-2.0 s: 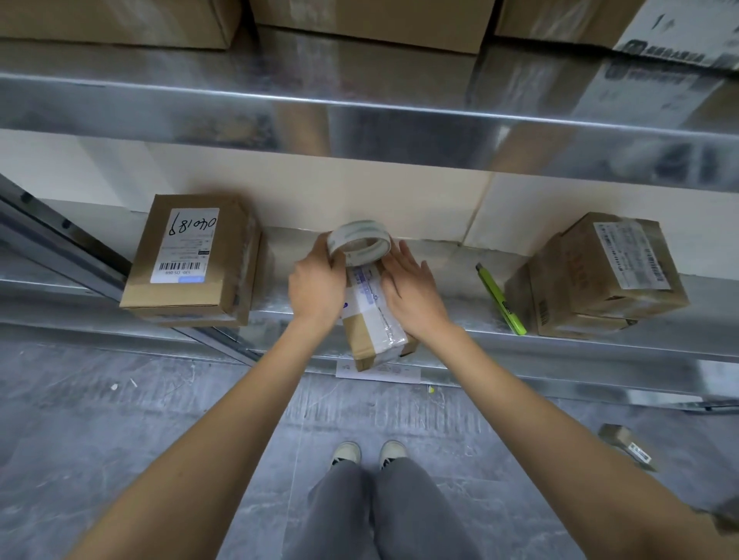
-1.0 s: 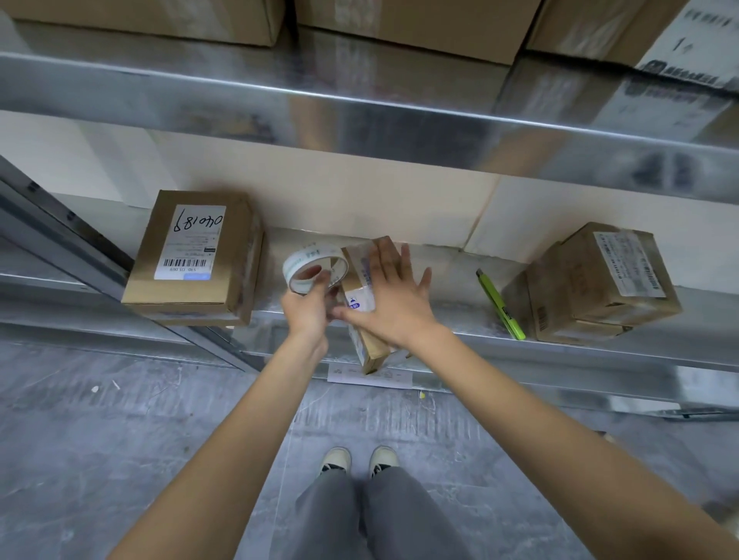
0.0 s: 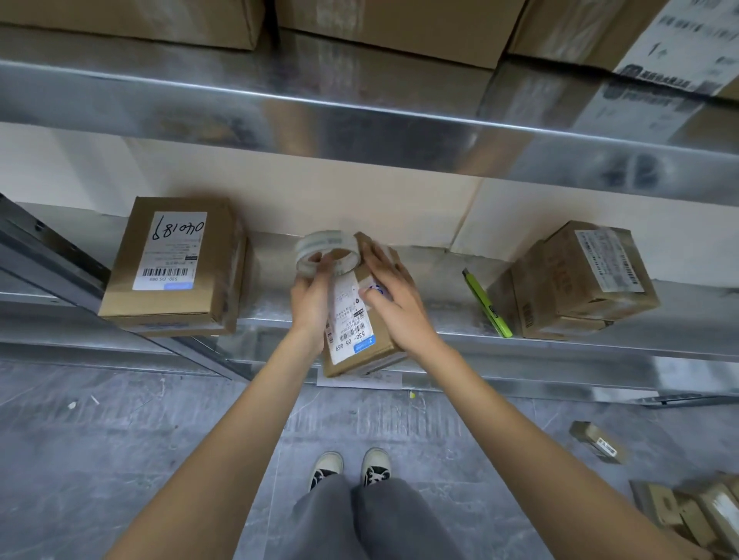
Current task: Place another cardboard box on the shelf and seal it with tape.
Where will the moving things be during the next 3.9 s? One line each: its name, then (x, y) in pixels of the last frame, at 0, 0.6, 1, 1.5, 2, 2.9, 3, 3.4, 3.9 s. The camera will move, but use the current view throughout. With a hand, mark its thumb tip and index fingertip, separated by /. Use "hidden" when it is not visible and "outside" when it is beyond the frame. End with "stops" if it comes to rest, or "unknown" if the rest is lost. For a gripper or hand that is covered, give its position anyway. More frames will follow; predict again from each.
clear tape roll: (327, 253) (379, 249) (323, 261) (337, 259) (298, 290) (424, 247) (428, 248) (364, 256) (372, 257)
cardboard box with blue-printed tape: (361, 314) (379, 315) (375, 305) (382, 307) (377, 306) (413, 320) (416, 319) (407, 306) (406, 306)
left hand: (329, 255)/(336, 263) (355, 250)/(352, 246) (292, 262)/(294, 253) (327, 269)/(335, 270) (295, 297)/(296, 298) (405, 255)/(398, 252) (401, 253)/(396, 250) (336, 262)/(340, 251) (350, 264)/(360, 259)
right hand: (362, 287)/(361, 239) (391, 278)/(398, 250) (391, 278)/(400, 247) (334, 295)/(368, 255) (330, 302)/(339, 262) (414, 277)/(423, 260) (418, 276)/(426, 259) (424, 276)/(435, 246) (377, 300)/(399, 254)

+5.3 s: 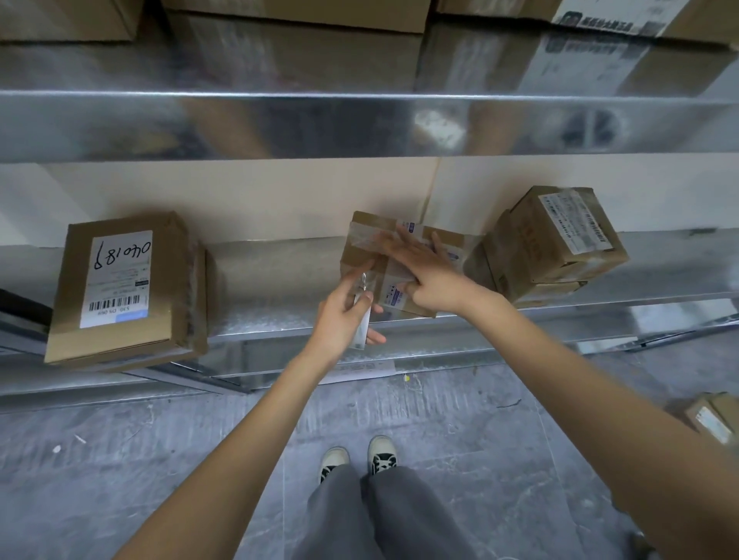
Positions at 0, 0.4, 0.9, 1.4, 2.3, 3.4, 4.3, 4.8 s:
clear tape roll: (361, 319) (359, 321) (355, 323) (357, 325) (350, 313) (344, 302) (347, 304) (349, 307)
green utility knife: hidden (467, 290) (478, 271) (406, 293) (391, 295) (482, 305) (466, 294) (466, 294)
left hand: (370, 291)/(369, 262) (372, 291)/(372, 260) (364, 291)/(371, 260) (365, 297)/(367, 264) (363, 297)/(371, 261) (359, 296)/(372, 258) (362, 300)/(354, 243) (367, 299)/(351, 238)
right hand: (404, 283)/(373, 237) (469, 301)/(473, 291) (488, 285)/(491, 286) (424, 298)/(419, 288) (428, 329)/(413, 307) (497, 338)/(500, 307) (385, 312)/(389, 240) (367, 291)/(388, 230)

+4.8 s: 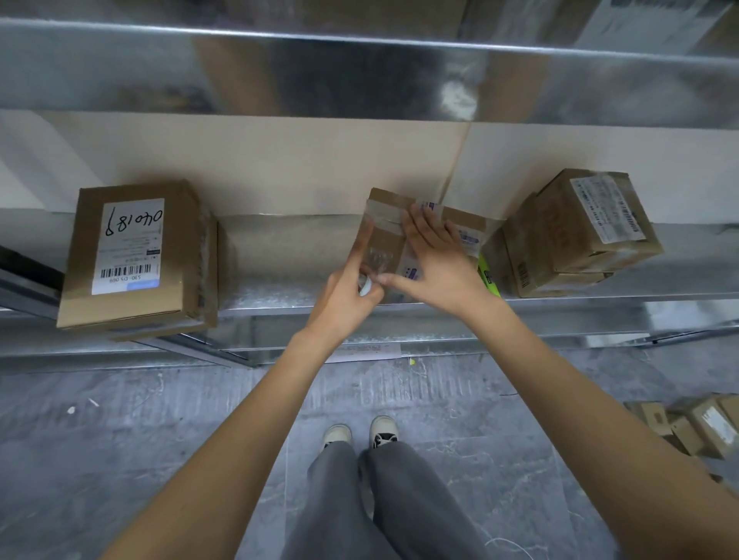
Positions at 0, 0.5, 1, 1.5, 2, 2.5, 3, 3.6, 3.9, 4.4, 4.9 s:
clear tape roll: (364, 288) (368, 284) (367, 343) (274, 269) (269, 266) (274, 269) stops
cardboard box with blue-printed tape: (420, 245) (420, 244) (419, 245) (418, 241) (415, 279) (407, 266) (411, 261) (410, 265) (400, 259) (405, 255) (413, 260)
left hand: (382, 280)/(369, 215) (384, 283)/(362, 221) (385, 345)/(360, 284) (297, 278)/(300, 222) (304, 265)/(314, 232) (362, 243)/(359, 228) (353, 250)/(355, 238) (336, 247)/(359, 242) (338, 234)/(360, 256) (338, 232)/(343, 219) (336, 251)/(352, 244)
right hand: (382, 272)/(407, 209) (381, 256)/(407, 224) (392, 273)/(409, 220) (409, 270)/(408, 213) (420, 274)/(412, 233) (375, 197)/(382, 182) (358, 289)/(364, 250) (422, 285)/(464, 238) (420, 224)/(439, 229) (348, 296)/(363, 235) (434, 288)/(462, 249)

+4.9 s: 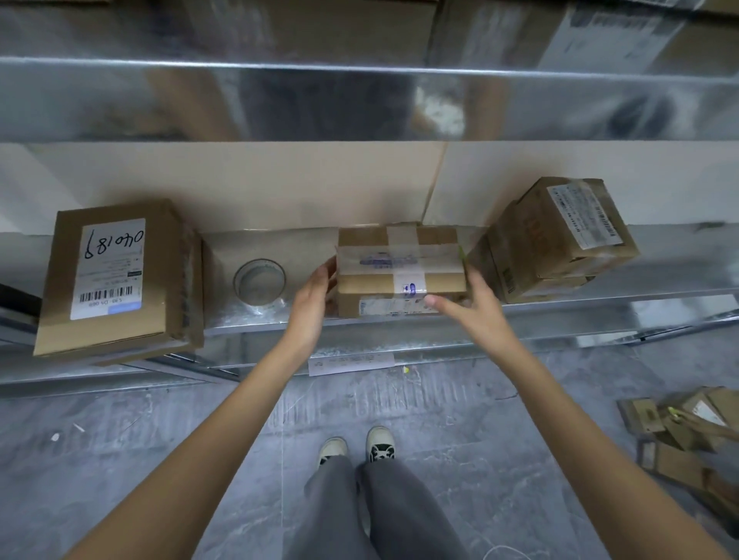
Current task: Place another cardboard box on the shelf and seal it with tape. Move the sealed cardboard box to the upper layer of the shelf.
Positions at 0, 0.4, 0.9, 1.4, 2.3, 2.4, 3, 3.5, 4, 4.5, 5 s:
cardboard box with blue-printed tape: (400, 271) (379, 267) (381, 262) (376, 264) (418, 294) (436, 299) outside hidden hidden hidden outside
left hand: (322, 266)/(338, 257) (331, 246)/(339, 263) (322, 251)/(328, 239) (322, 249)/(334, 248) (336, 291)/(378, 282) (352, 301)/(368, 284) unknown
right hand: (421, 298)/(447, 259) (407, 235)/(424, 267) (335, 282)/(344, 244) (416, 262)/(420, 238) (525, 290)/(483, 279) (556, 294)/(513, 287) unknown

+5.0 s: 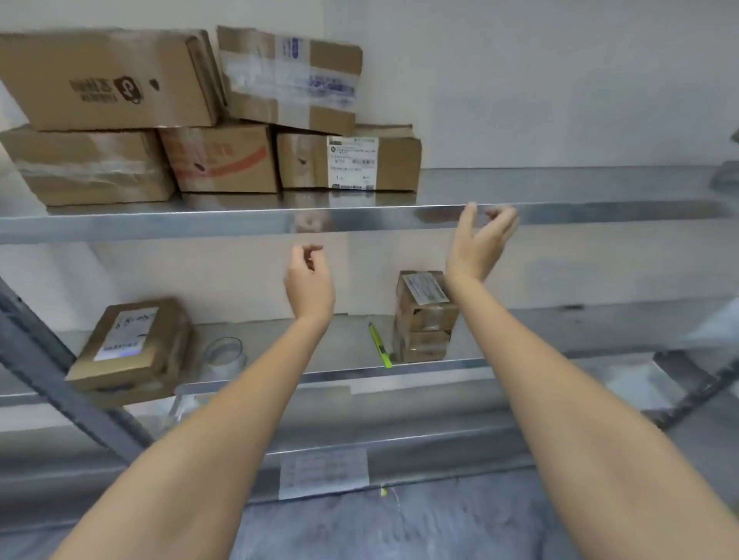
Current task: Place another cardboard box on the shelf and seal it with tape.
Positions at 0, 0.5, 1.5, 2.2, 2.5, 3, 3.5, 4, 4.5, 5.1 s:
small cardboard box with red print: (426, 300) (426, 300) (285, 340) (300, 348) (294, 343) (292, 337) (292, 335) (291, 342) (293, 320) (295, 337)
left hand: (313, 256)/(323, 249) (396, 288)/(398, 294) (254, 335)/(257, 346) (271, 343)/(266, 337) (261, 333)/(274, 335) (257, 325)/(268, 340) (247, 328)/(263, 329) (253, 324)/(271, 335) (246, 313)/(268, 318) (243, 346)/(239, 338)
right hand: (475, 205)/(483, 215) (470, 291)/(470, 305) (304, 326)/(297, 323) (313, 318)/(327, 323) (299, 328)/(306, 325) (303, 313)/(309, 333) (325, 314)/(316, 325) (313, 325)/(310, 340) (313, 299)/(314, 309) (311, 320)/(319, 340)

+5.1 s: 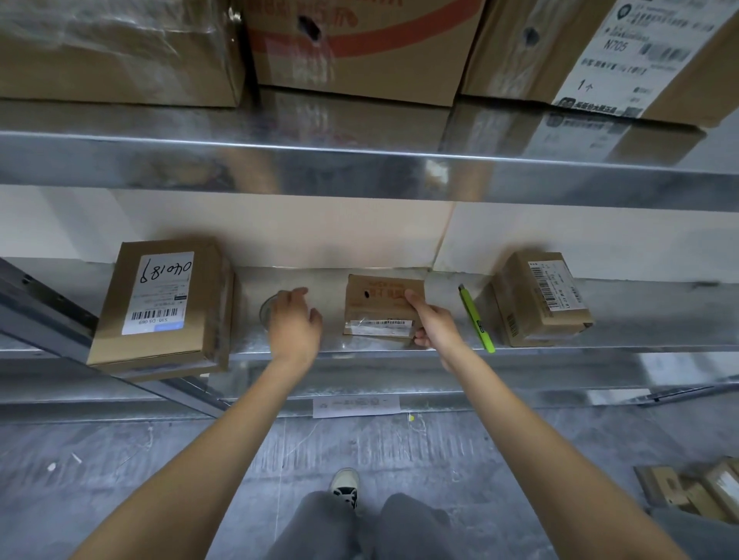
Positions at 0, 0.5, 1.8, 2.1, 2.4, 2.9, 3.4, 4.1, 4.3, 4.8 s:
clear tape roll: (276, 313) (316, 320) (355, 379) (366, 381) (368, 373) (366, 373) (352, 367) (360, 362) (364, 360) (347, 359)
left hand: (313, 312)/(305, 299) (313, 330)/(315, 332) (371, 350)/(369, 378) (374, 343)/(381, 376) (368, 343)/(382, 365) (365, 341)/(378, 365) (346, 298)/(372, 358) (344, 294)/(380, 352) (344, 291)/(381, 347) (346, 291)/(367, 352)
right hand: (408, 292)/(409, 313) (360, 294)/(363, 298) (367, 278)/(370, 273) (372, 259)/(372, 256) (367, 259)/(368, 257) (363, 263)/(366, 264) (372, 279)/(369, 279) (369, 278)/(388, 274) (371, 277)/(380, 279) (367, 327)/(370, 263)

